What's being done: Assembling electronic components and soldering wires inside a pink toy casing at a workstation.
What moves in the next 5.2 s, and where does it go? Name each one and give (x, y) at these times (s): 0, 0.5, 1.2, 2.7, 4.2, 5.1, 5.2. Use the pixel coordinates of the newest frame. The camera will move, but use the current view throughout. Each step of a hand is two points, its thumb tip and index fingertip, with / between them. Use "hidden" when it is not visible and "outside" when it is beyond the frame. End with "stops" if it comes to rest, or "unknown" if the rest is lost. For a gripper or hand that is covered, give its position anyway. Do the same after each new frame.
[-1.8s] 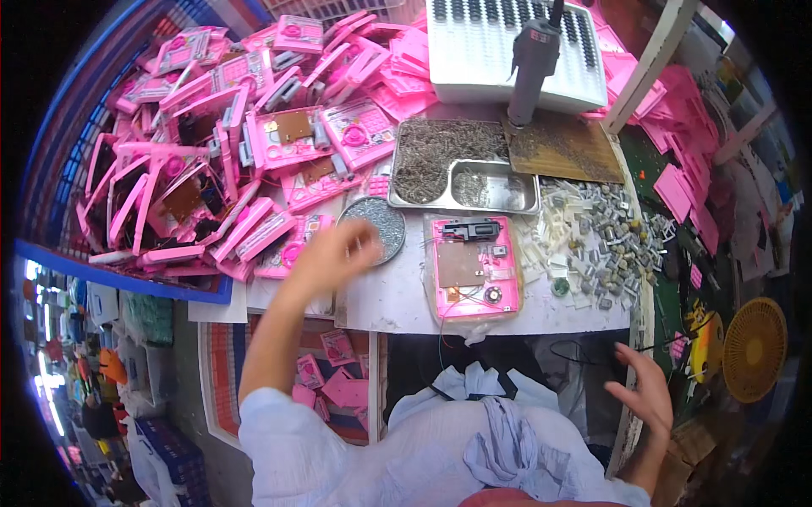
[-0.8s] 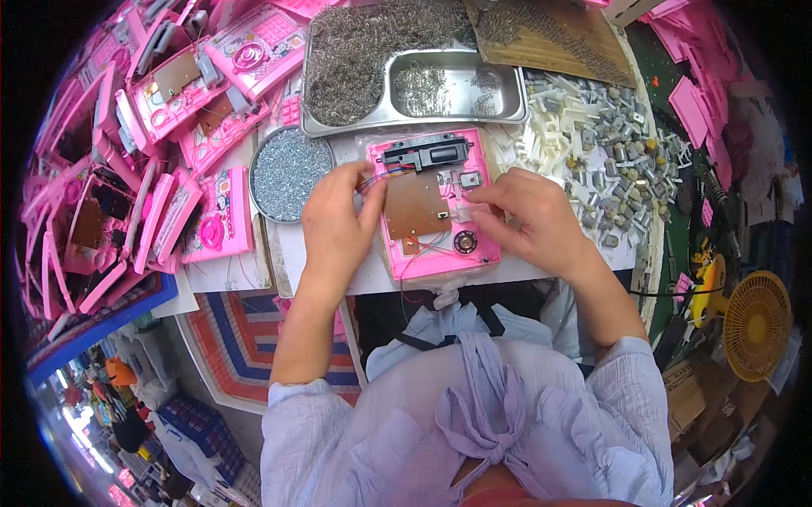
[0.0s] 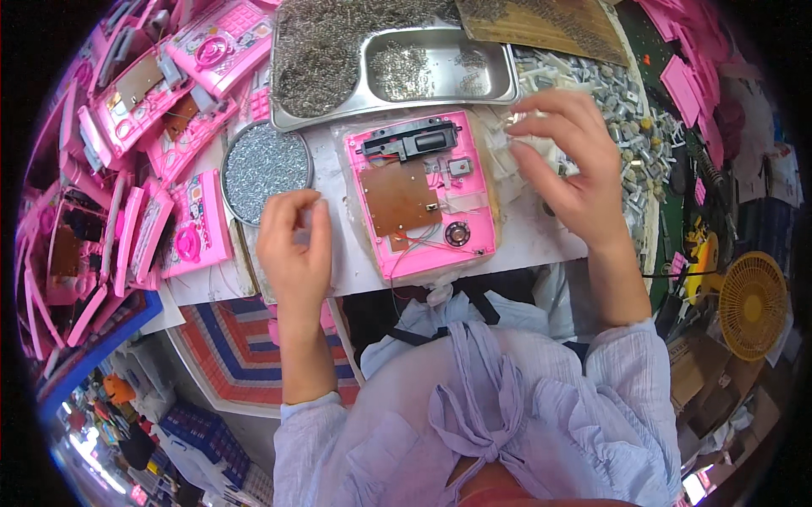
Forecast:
black soldering iron: hidden hidden hidden hidden (484, 137) (566, 237) (565, 237)
left hand: (321, 205)/(318, 198) (411, 246)/(418, 220) (384, 211)/(377, 193) (412, 178)/(420, 156) (432, 169)/(433, 163) (450, 181)/(448, 173) (450, 180)/(448, 172)
right hand: (516, 154)/(514, 134) (481, 205)/(479, 191) (549, 224)/(551, 214) (432, 177)/(436, 164) (453, 163)/(458, 103) (541, 236)/(555, 218) (540, 237)/(553, 217)

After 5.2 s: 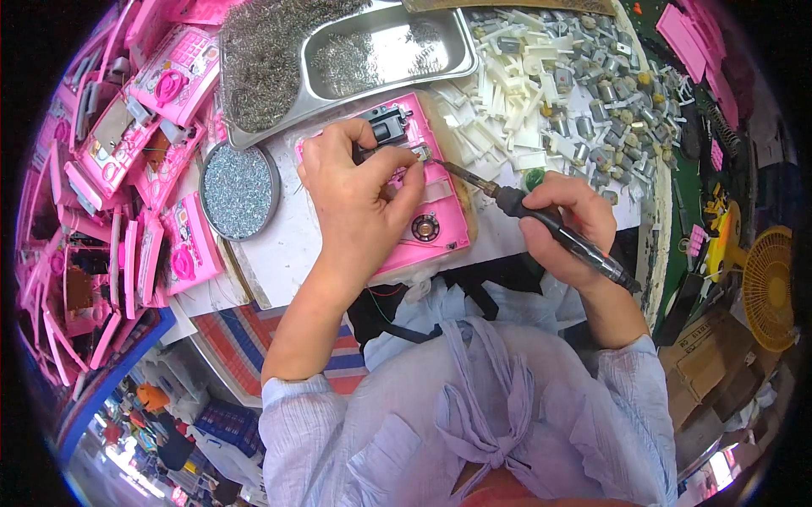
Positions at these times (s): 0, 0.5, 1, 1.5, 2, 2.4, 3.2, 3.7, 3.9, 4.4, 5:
black soldering iron: (548, 222) (542, 216) (543, 216) (553, 211) (553, 209) (536, 205) (530, 207) (541, 206) (532, 206) (540, 206) (546, 204)
right hand: (519, 223)/(531, 200) (512, 219)/(525, 195) (514, 218)/(523, 194) (526, 214)/(536, 192) (525, 210)/(537, 186) (512, 208)/(519, 181) (504, 209)/(513, 184) (514, 208)/(526, 183) (506, 207)/(515, 182) (513, 206)/(523, 181) (514, 204)/(530, 179)

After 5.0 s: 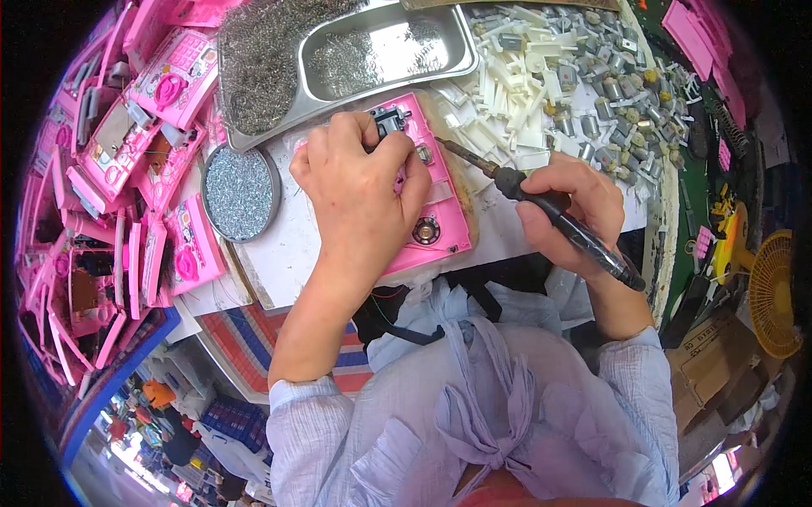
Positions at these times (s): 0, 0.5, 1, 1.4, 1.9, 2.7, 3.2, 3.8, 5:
black soldering iron: (548, 207) (543, 209) (544, 208) (558, 202) (415, 136) (404, 131) (402, 133) (422, 165) (480, 217)
left hand: (412, 162)/(402, 159) (413, 161)/(403, 158) (413, 163)/(404, 158) (332, 206)/(310, 183) (372, 168)/(373, 159) (365, 166)/(364, 159) (371, 174)/(369, 166) (370, 169)/(360, 167) (364, 164)/(354, 167)
right hand: (516, 207)/(531, 181) (513, 209)/(526, 184) (515, 209)/(528, 185) (532, 202)/(542, 176) (390, 162)/(367, 109) (378, 147)/(354, 107) (382, 158)/(349, 111) (404, 190)/(387, 159) (462, 210)/(447, 201)

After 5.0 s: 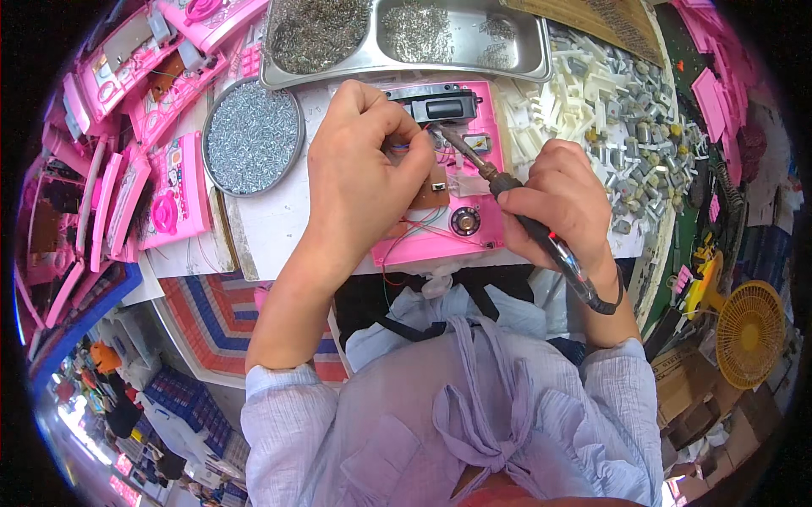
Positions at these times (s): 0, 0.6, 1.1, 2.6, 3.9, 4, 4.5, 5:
black soldering iron: (530, 218) (533, 206) (531, 201) (614, 188) (575, 263) (575, 263) (591, 264) (605, 259)
left hand: (417, 137)/(405, 137) (418, 137)/(407, 137) (418, 135)/(405, 137) (460, 181)/(462, 172) (448, 211)/(459, 200) (450, 211)/(458, 201) (448, 210)/(458, 197) (446, 206)/(459, 188)
right hand: (508, 207)/(509, 195) (511, 198)/(512, 182) (503, 191)/(510, 176) (569, 206)/(600, 168) (546, 258)/(543, 246) (546, 258)/(543, 245) (567, 269)/(567, 245) (584, 260)/(588, 236)

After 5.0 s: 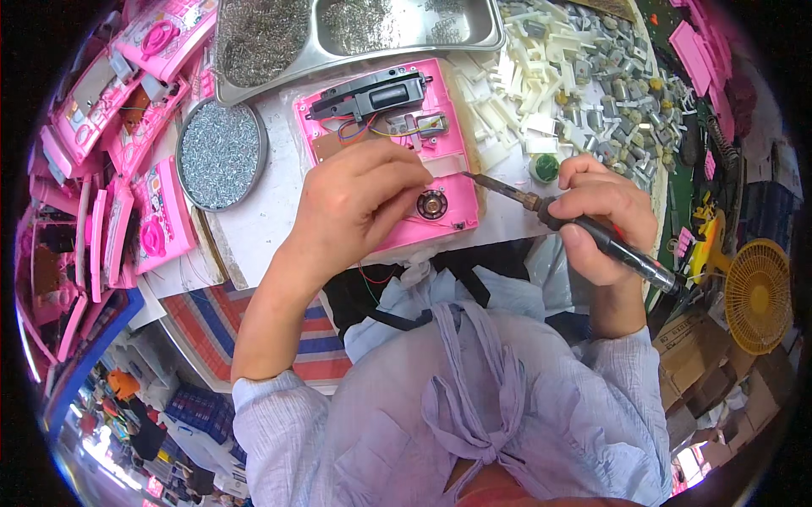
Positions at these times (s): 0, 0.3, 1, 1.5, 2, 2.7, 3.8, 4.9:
black soldering iron: (584, 228) (576, 228) (553, 234) (560, 232) (670, 223) hidden hidden hidden
left hand: (412, 192)/(421, 172) (415, 191)/(422, 178) (412, 197)/(418, 179) (413, 196)/(421, 179) (390, 196)/(405, 175) (376, 202)/(399, 182) (401, 142)/(407, 116) (418, 125)/(417, 114)
right hand: (560, 231)/(561, 204) (553, 235)/(552, 210) (521, 234)/(515, 217) (535, 233)/(532, 214) (678, 225)/(682, 208) (725, 185)/(717, 170) (431, 125)/(450, 118) (457, 122)/(470, 122)

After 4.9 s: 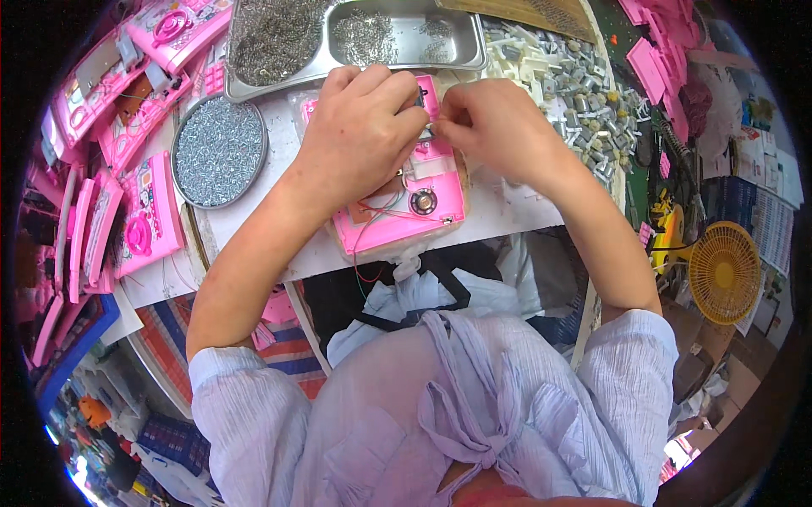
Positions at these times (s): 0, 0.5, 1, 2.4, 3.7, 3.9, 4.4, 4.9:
pink plastic back cover: hidden hidden hidden (403, 152) (399, 176) (399, 176) (388, 162) (391, 160)
left hand: (414, 131)/(415, 120) (424, 117)/(429, 107) (414, 120)/(421, 106) (383, 181)/(325, 107) (219, 162)/(216, 166) (230, 157)/(229, 157) (320, 128)/(304, 132) (242, 138)/(225, 140)
right hand: (446, 130)/(456, 131) (592, 38)/(595, 28) (647, 37)/(650, 36) (456, 175)/(469, 117) (237, 125)/(238, 123) (223, 112)/(224, 106) (426, 57)/(436, 52) (383, 53)/(395, 40)

